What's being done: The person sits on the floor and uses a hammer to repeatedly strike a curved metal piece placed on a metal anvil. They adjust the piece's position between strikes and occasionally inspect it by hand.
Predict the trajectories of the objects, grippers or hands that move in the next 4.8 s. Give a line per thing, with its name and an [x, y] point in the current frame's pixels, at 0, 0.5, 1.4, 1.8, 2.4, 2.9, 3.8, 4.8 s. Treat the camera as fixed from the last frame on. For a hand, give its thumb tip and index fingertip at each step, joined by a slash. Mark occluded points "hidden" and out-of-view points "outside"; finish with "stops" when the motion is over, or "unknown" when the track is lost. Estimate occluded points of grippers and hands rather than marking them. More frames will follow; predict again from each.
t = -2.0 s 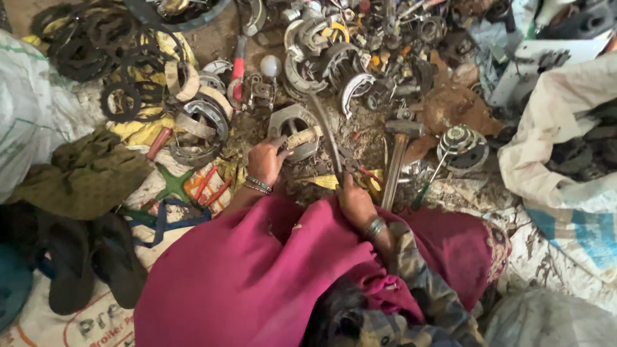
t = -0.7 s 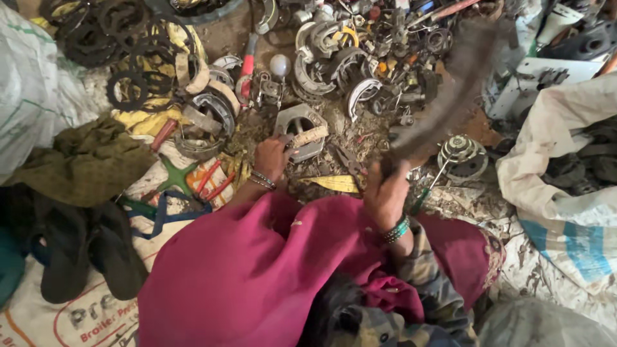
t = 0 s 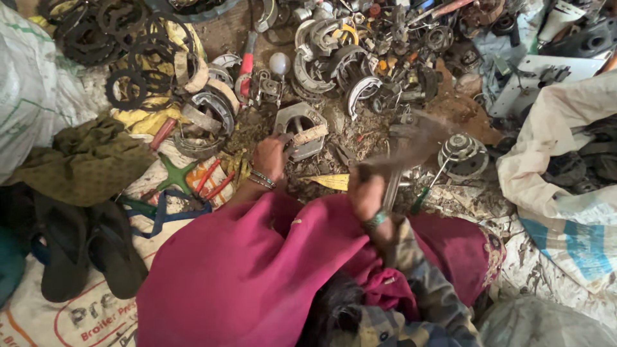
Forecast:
curved machete blade: [403, 156] [446, 152] [382, 110] [345, 127] [353, 111] [350, 122] [368, 133] [395, 162]
right hand: [354, 171]/[360, 168] [366, 169]/[368, 166] [367, 168]/[375, 166] [346, 176]/[355, 166] [347, 170]/[364, 160] [349, 175]/[358, 163] [353, 169]/[361, 164] [356, 176]/[362, 169]

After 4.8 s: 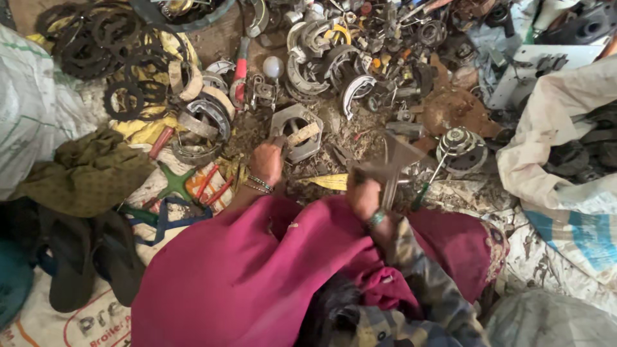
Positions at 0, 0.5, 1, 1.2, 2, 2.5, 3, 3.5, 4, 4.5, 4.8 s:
curved machete blade: [390, 162] [391, 164] [418, 182] [343, 128] [433, 163] [418, 157] [445, 161] [431, 142] [402, 111] [387, 119] [336, 138]
left hand: [282, 150]/[283, 140] [284, 150]/[285, 141] [288, 150]/[285, 142] [287, 147]/[284, 139] [279, 151]/[283, 138] [280, 153]/[282, 141] [284, 149]/[282, 141] [287, 149]/[285, 139] [277, 152]/[281, 143] [277, 153]/[280, 144] [281, 155]/[272, 154]
right hand: [352, 176]/[357, 170] [353, 175]/[360, 173] [358, 171]/[368, 165] [350, 171]/[357, 166] [360, 169]/[373, 160] [357, 166]/[367, 161] [365, 167]/[374, 159] [365, 163]/[373, 160] [368, 164]/[375, 159] [359, 170]/[367, 165] [345, 176]/[352, 167]

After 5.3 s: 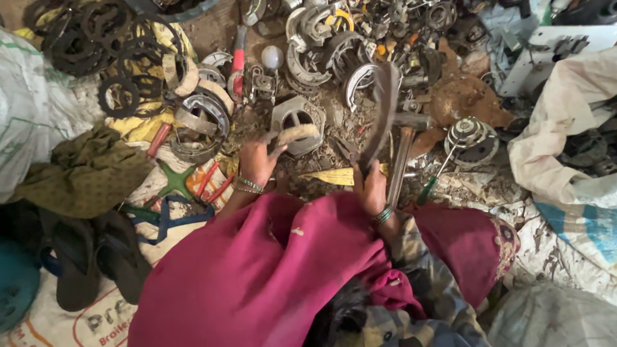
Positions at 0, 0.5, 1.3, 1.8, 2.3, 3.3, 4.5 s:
curved machete blade: [382, 125] [362, 131] [339, 132] [327, 142] [329, 146] [340, 126] [345, 115]
left hand: [286, 148]/[274, 134] [287, 145]/[286, 131] [290, 146]/[284, 138] stops
right hand: [355, 167]/[363, 162] [344, 174]/[353, 166] [340, 171]/[348, 165] [339, 175]/[345, 167] [336, 169]/[343, 156] [341, 163]/[347, 159] [345, 161]/[357, 156]

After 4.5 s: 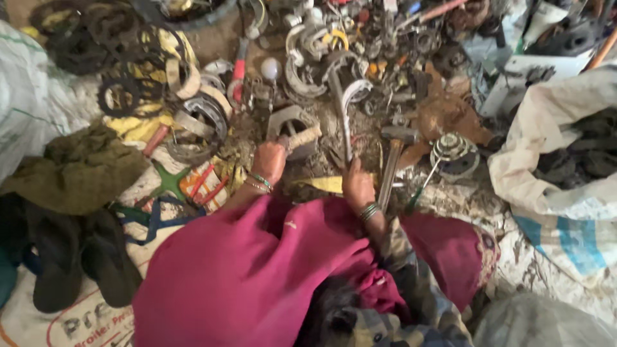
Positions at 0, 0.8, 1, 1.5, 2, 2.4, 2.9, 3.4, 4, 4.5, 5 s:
curved machete blade: [344, 123] [349, 127] [342, 134] [354, 135] [378, 103] [378, 103] [378, 103] [378, 103] [341, 129] stops
curved brake shoe with tan lining: [302, 138] [303, 138] [303, 137] [324, 125] [359, 130] [357, 138] [355, 142] [328, 157] [305, 97] [297, 95] [298, 100]
left hand: [286, 148]/[283, 145] [290, 151]/[284, 141] [290, 151]/[284, 140] [302, 143]/[296, 115] [319, 148]/[321, 143] [329, 137]/[330, 115] [345, 152]/[341, 144] [318, 160]/[337, 152] [301, 104]/[289, 92] [291, 98]/[280, 96] [294, 85]/[281, 106]
right hand: [343, 168]/[355, 163] [348, 162]/[355, 164] [346, 164]/[352, 163] [343, 162]/[346, 152] [351, 145]/[342, 127] [342, 152]/[344, 133] [337, 163]/[348, 134] [323, 185]/[330, 163] [337, 178]/[348, 177] [335, 182]/[346, 173] [330, 178]/[344, 172]

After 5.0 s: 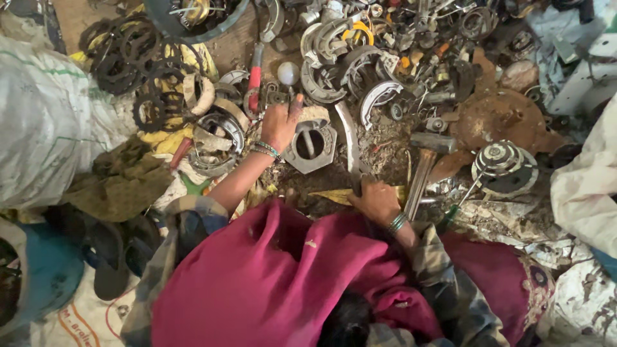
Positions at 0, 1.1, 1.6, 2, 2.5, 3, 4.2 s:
curved machete blade: [352, 145] [322, 133] [320, 131] [435, 134] [456, 116] [466, 110] [388, 153]
curved brake shoe with tan lining: [309, 114] [314, 120] [318, 123] [322, 125] [316, 125] [313, 126] [313, 130]
left hand: [302, 100]/[293, 119] [308, 102]/[304, 124] [311, 109]/[307, 124] [316, 112]/[310, 125] [305, 105]/[301, 126] [298, 106]/[297, 128] [303, 111]/[297, 133]
right hand: [350, 194]/[367, 185] [345, 188]/[354, 160] [343, 181]/[349, 160] [364, 173]/[372, 167] [372, 177]/[376, 163] [378, 186]/[396, 174] [357, 178]/[364, 175]

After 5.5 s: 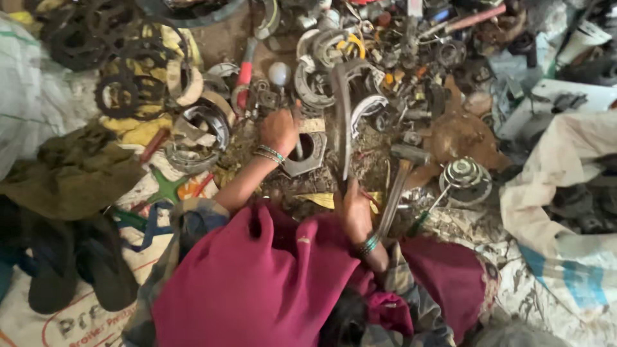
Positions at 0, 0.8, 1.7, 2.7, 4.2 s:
curved machete blade: [344, 135] [442, 196] [397, 120] [325, 135] [382, 161]
right hand: [337, 195]/[347, 185] [357, 184]/[359, 182] [363, 185]/[370, 180] [329, 188]/[340, 182] [344, 183]/[356, 176]

